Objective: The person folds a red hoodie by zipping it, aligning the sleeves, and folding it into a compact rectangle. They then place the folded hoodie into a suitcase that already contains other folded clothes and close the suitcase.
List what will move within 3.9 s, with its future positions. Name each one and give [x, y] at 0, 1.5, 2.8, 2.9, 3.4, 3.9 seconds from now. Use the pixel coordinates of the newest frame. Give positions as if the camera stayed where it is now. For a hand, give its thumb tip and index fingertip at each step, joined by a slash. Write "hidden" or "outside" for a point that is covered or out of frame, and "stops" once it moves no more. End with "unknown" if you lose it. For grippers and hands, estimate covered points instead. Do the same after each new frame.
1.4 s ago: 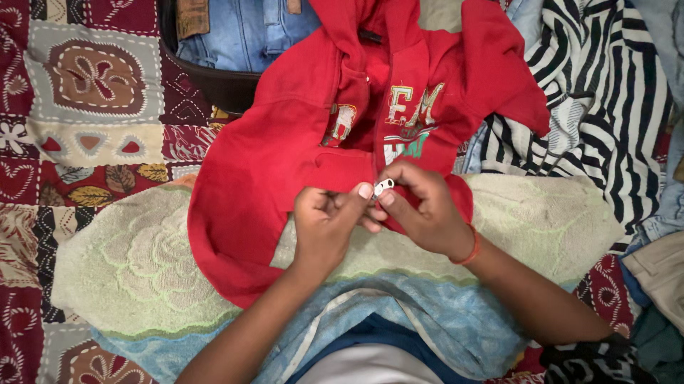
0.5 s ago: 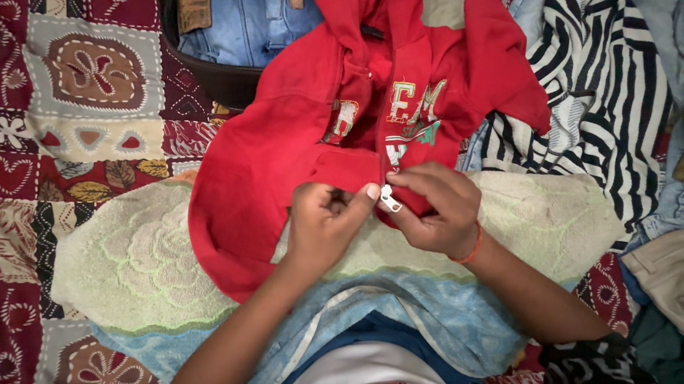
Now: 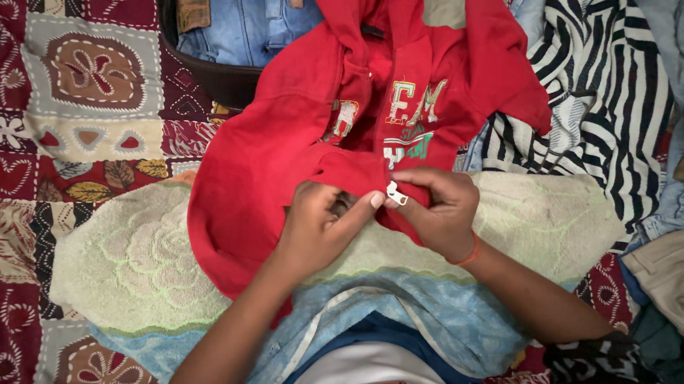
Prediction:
left hand: [378, 200]/[358, 216] [371, 193]/[351, 215] [379, 191]/[384, 210] [380, 192]/[382, 210] [381, 206]/[376, 217] [361, 195]/[365, 208]
right hand: [388, 195]/[396, 176] [379, 200]/[386, 192] [393, 181]/[397, 179] [393, 181]/[396, 180] [398, 173]/[403, 174] [388, 185]/[390, 184]

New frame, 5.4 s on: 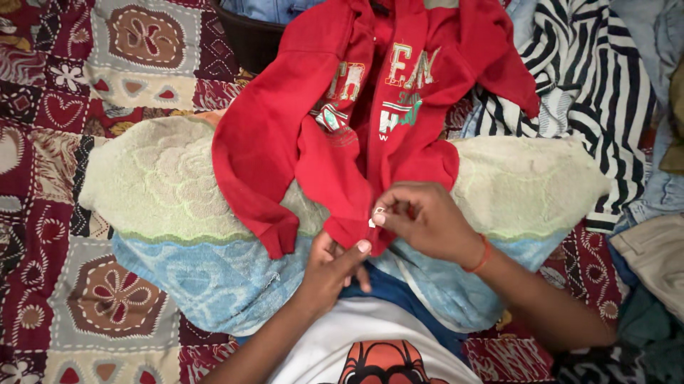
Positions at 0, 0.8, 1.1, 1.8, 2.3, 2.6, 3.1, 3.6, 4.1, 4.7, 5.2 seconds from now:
red zip-up hoodie: [366, 119] [379, 114] [381, 108] [382, 117] [376, 121] [378, 119] [377, 126] [376, 126] [372, 124] [372, 117] [376, 120]
left hand: [367, 245]/[365, 233] [357, 264]/[354, 257] [355, 266]/[356, 262] [350, 286]/[339, 289] [340, 295]/[327, 290] [328, 289]/[306, 290] [397, 84]/[376, 70] [388, 92]/[380, 87] [381, 92]/[376, 88] [363, 22]/[352, 20] [343, 34]/[320, 20]
right hand: [378, 219]/[380, 216] [397, 141]/[401, 137] [395, 110]/[399, 106] [407, 45]/[412, 44] outside outside [416, 56]/[417, 50] [407, 59]/[410, 55] [406, 48]/[408, 43] [417, 19]/[436, 7] outside

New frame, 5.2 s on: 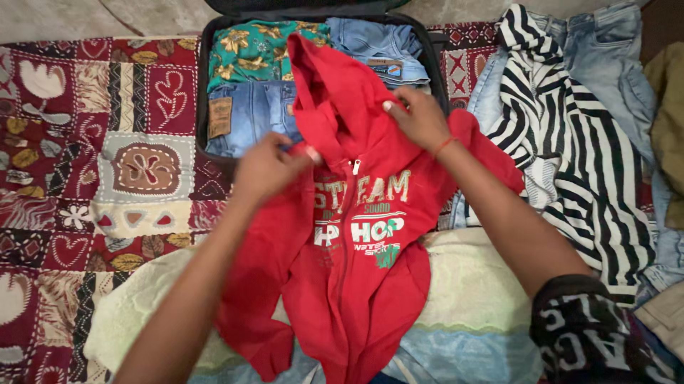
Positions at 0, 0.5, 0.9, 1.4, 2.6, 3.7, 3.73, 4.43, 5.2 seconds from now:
red zip-up hoodie: [347, 229] [338, 219] [323, 231] [321, 242] [323, 253] [320, 159] [320, 156] [314, 123] [309, 121]
left hand: [304, 163]/[283, 152] [249, 120]/[250, 121] [208, 169]/[204, 162] [225, 154]/[226, 154] [215, 189]/[223, 165] [148, 48]/[151, 51] [148, 40]/[150, 43] [165, 2]/[156, 4] [159, 56]/[150, 61]
right hand: [383, 105]/[388, 99] [417, 103]/[422, 107] [419, 141]/[422, 141] [396, 167]/[405, 164] [396, 186]/[393, 161] [470, 34]/[468, 39] [465, 26]/[464, 31] outside [441, 28]/[454, 19]

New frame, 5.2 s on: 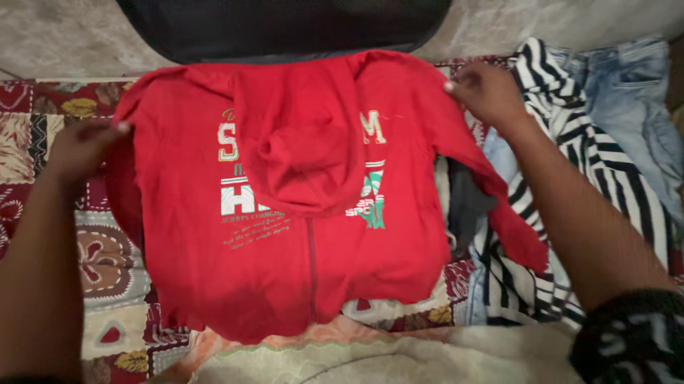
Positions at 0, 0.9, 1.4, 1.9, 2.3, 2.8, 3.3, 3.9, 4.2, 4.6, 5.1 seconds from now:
red zip-up hoodie: [305, 197] [303, 242] [309, 246] [308, 235] [301, 227] [320, 264] [326, 249] [343, 257] [398, 321] [336, 269] [355, 282]
left hand: [124, 131]/[115, 134] [222, 307]/[230, 294] [224, 328]/[220, 329] [338, 350]/[333, 335] [437, 346]/[438, 339] [502, 235]/[477, 210] [514, 189]/[531, 187] [529, 203]/[527, 194] [519, 256]/[519, 226] [496, 199]/[465, 149] [478, 218]/[442, 174]
right hand: [447, 88]/[459, 77] [413, 282]/[408, 271] [434, 288]/[431, 284] [501, 203]/[504, 200] [467, 213]/[473, 203] [523, 187]/[522, 168] [556, 197]/[521, 197] [576, 222]/[541, 194] [670, 174]/[675, 130] outside outside

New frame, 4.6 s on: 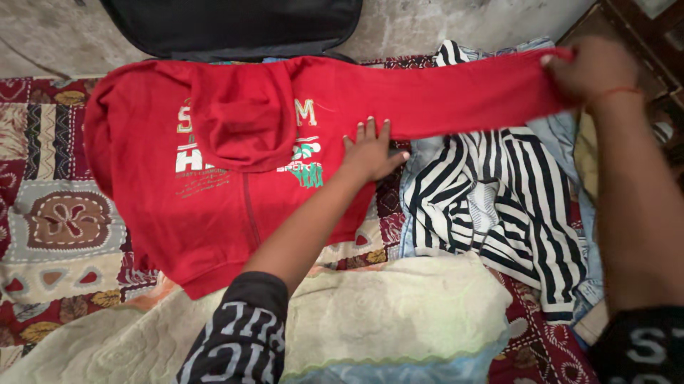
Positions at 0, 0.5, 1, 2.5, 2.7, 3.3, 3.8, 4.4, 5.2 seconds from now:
red zip-up hoodie: [244, 171] [250, 168] [232, 173] [247, 168] [253, 163] [262, 155] [236, 163] [229, 166] [233, 169]
left hand: [408, 156]/[385, 119] [394, 172]/[369, 141] [327, 127]/[332, 124] [125, 184]/[134, 183] [104, 175]/[102, 178] [62, 198]/[67, 198] outside [94, 171]/[99, 151] [156, 119]/[141, 99]
right hand: [545, 66]/[567, 65] [529, 8]/outside [302, 200]/[300, 178] [288, 268]/[298, 275] [269, 285]/[277, 289] [163, 275]/[168, 275] outside/[13, 201] outside [220, 189]/[208, 177]

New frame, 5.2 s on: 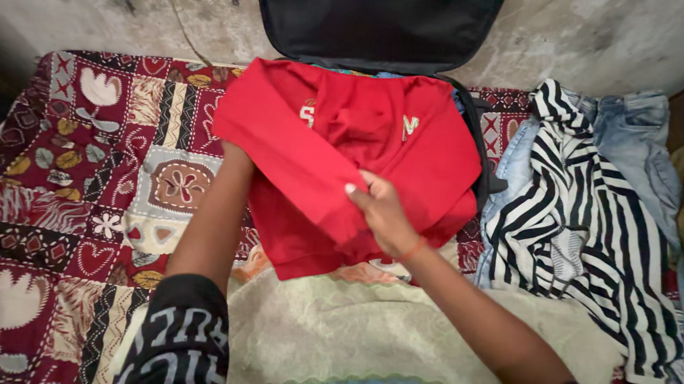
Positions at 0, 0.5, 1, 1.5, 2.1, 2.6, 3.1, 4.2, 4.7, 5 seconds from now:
left hand: [280, 110]/[271, 90] [290, 152]/[298, 125] [254, 115]/[241, 112] [268, 74]/[256, 74] [305, 65]/[301, 50] [464, 224]/[464, 220] [425, 258]/[428, 258] [423, 253]/[426, 249] [416, 273]/[417, 269] [371, 231]/[368, 217]
right hand: [346, 187]/[334, 173] [361, 230]/[355, 219] [360, 242]/[356, 237] [365, 249]/[361, 256] [365, 257]/[373, 263] [485, 226]/[483, 227] [465, 108]/[464, 113] [444, 97]/[445, 105] [442, 111]/[453, 91] [392, 197]/[384, 188]

